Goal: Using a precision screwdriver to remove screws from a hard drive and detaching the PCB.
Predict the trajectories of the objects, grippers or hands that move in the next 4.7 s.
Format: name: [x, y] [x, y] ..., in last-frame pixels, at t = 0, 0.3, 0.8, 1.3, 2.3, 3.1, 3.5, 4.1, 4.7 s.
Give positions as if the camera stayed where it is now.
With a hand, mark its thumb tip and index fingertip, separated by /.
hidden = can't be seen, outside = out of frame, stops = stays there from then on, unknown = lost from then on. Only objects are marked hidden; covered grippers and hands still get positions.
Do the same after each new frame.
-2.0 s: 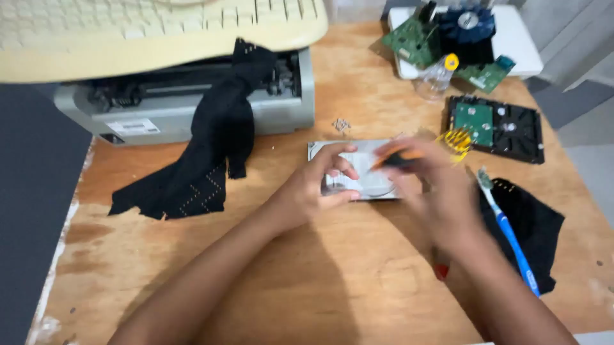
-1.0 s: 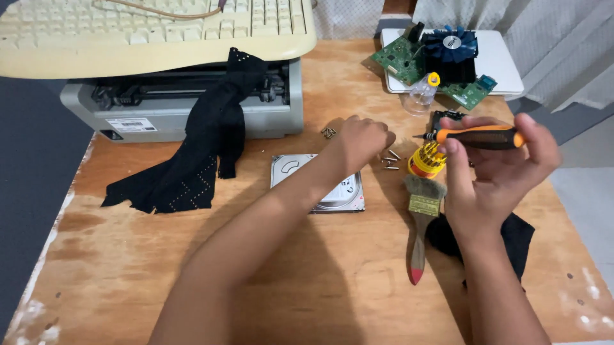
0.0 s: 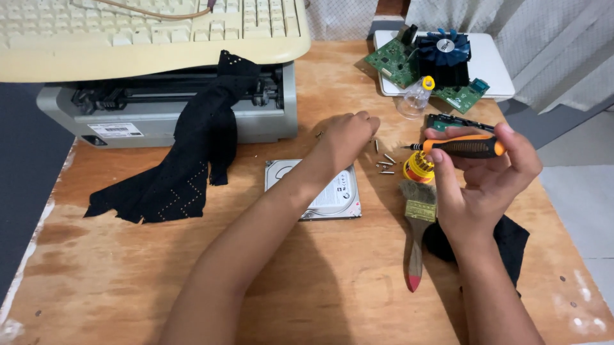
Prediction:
orange and black precision screwdriver: [457, 147] [452, 149] [448, 149] [464, 147] hidden hidden hidden [361, 210] [511, 172]
hard drive with silver lid and green PCB: [313, 190] [313, 190] [313, 190] [313, 190] [375, 151] [375, 151] [356, 170] [317, 145] [319, 181]
left hand: [342, 143]/[363, 136] [359, 148]/[367, 137] [373, 136]/[375, 140] [337, 222]/[362, 152] [299, 145]/[268, 75] [286, 130]/[295, 112] [299, 168]/[310, 155] [290, 138]/[288, 127] [300, 171]/[302, 137]
right hand: [438, 150]/[500, 133] [434, 150]/[493, 133] [430, 151]/[481, 134] [446, 145]/[507, 132] [407, 163]/[400, 139] [403, 152]/[408, 138] [380, 176]/[398, 152] [343, 215]/[349, 187] [495, 147]/[513, 136]

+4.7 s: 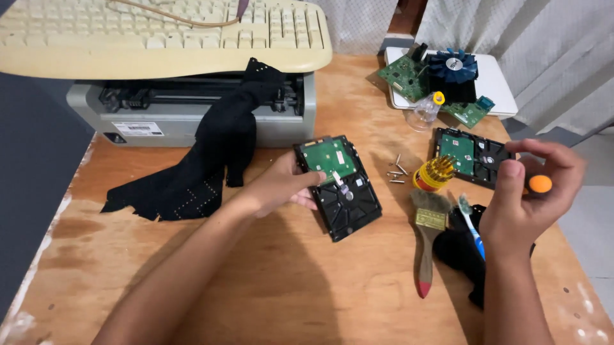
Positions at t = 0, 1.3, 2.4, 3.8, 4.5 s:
orange and black precision screwdriver: [533, 182] [562, 181] [541, 181] [373, 191] [346, 181]
hard drive with silver lid and green PCB: [338, 187] [339, 214] [358, 214] [356, 209] [353, 210]
left hand: [325, 176]/[325, 144] [319, 244]/[305, 176] [387, 176]/[387, 170] [327, 181]/[333, 171] [322, 181]/[328, 166]
right hand: [518, 159]/[535, 149] [550, 157]/[538, 150] [521, 156]/[539, 149] [357, 193]/[356, 185] [347, 193]/[350, 183]

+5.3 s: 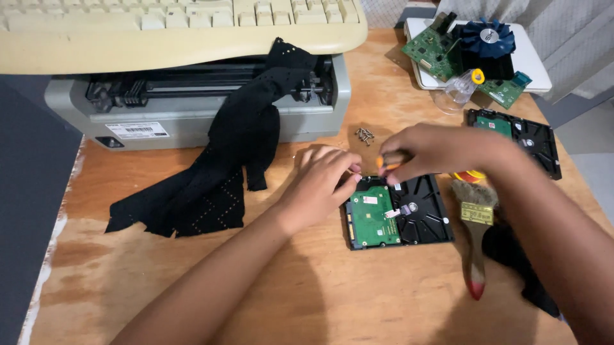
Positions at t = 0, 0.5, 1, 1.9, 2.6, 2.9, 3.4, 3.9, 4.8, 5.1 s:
orange and black precision screwdriver: [390, 161] [436, 157] [425, 162] [426, 163] [424, 159] [421, 158] [414, 160] [418, 156] stops
left hand: [356, 177]/[362, 166] [370, 195]/[375, 185] [370, 194]/[378, 187] [369, 194]/[377, 187] [370, 188]/[379, 175] [412, 178]/[410, 155] [411, 180]/[403, 139] [410, 174]/[411, 130] [406, 173]/[409, 131] [405, 173]/[408, 131]
right hand: [394, 184]/[389, 173] [420, 154]/[422, 150] [409, 161]/[411, 158] [413, 162]/[413, 159] [412, 159]/[409, 152] [400, 165]/[418, 127] [431, 155]/[420, 136] [415, 164]/[423, 135] [410, 164]/[421, 135] [410, 164]/[422, 134]

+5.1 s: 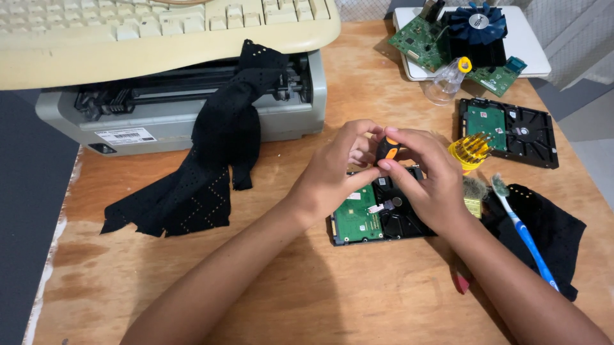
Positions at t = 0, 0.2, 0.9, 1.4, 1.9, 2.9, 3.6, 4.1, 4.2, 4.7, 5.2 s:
orange and black precision screwdriver: [387, 150] [386, 151] [388, 155] [388, 157] [387, 161] [387, 161] [384, 165] [383, 165] [383, 165] [449, 125] outside
left hand: [379, 170]/[379, 128] [380, 170]/[379, 127] [384, 170]/[384, 128] [385, 173]/[390, 131] [384, 177]/[378, 125] [384, 176]/[374, 113] [385, 180]/[375, 111] [390, 184]/[373, 106] [386, 181]/[374, 108] [377, 177]/[359, 115] [423, 147]/[432, 135]
right hand: [384, 161]/[393, 130] [384, 161]/[393, 131] [394, 159]/[394, 134] [390, 161]/[396, 136] [384, 164]/[392, 145] [395, 159]/[387, 142] [386, 169]/[392, 151] [396, 168]/[388, 152] [385, 175]/[385, 154] [433, 145]/[476, 108] outside

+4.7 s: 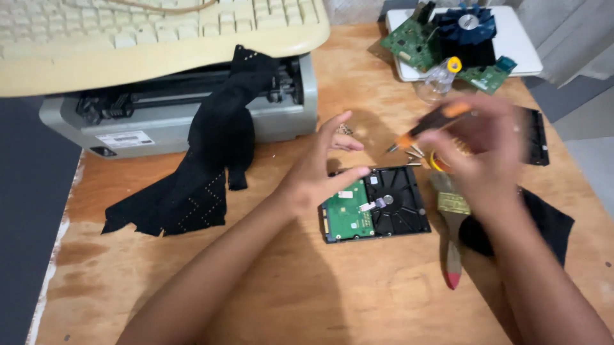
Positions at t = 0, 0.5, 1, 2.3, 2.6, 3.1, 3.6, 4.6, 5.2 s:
orange and black precision screwdriver: [432, 122] outside [611, 80] [557, 84] [553, 83] [547, 86] [543, 87] [544, 86] [406, 201]
left hand: [366, 173]/[348, 114] [414, 145]/[423, 133] [394, 148]/[416, 145] [378, 225]/[374, 227] [368, 223]/[369, 224] [368, 209]/[359, 224] [373, 221]/[362, 240] [366, 230]/[369, 223] [370, 228]/[368, 226]
right hand: [418, 142]/[455, 105] outside [608, 81]/outside [555, 85]/[589, 72] [557, 84]/[579, 72] [557, 89]/[575, 71] [555, 91]/[577, 69] [567, 88]/[555, 72] [405, 210]/[428, 174]

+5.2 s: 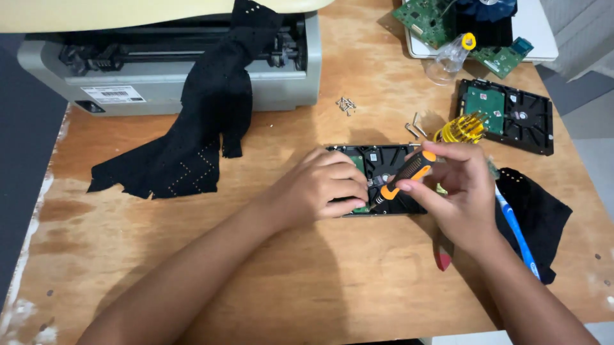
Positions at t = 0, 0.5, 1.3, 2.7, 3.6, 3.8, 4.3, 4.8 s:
orange and black precision screwdriver: [405, 177] [403, 185] [396, 192] [387, 197] [391, 196] [390, 193] [380, 194] [446, 178]
left hand: [365, 203]/[363, 201] [363, 203]/[369, 187] [391, 221]/[388, 168] [385, 221]/[384, 161] [381, 216]/[383, 151] [378, 213]/[382, 151] [378, 217]/[380, 146] [387, 165]/[405, 139]
right hand: [403, 186]/[429, 150] [395, 203]/[423, 160] [399, 202]/[417, 181] [388, 214]/[407, 192] [389, 214]/[412, 187] [405, 208]/[411, 188] [381, 212]/[382, 178] [439, 191]/[447, 179]

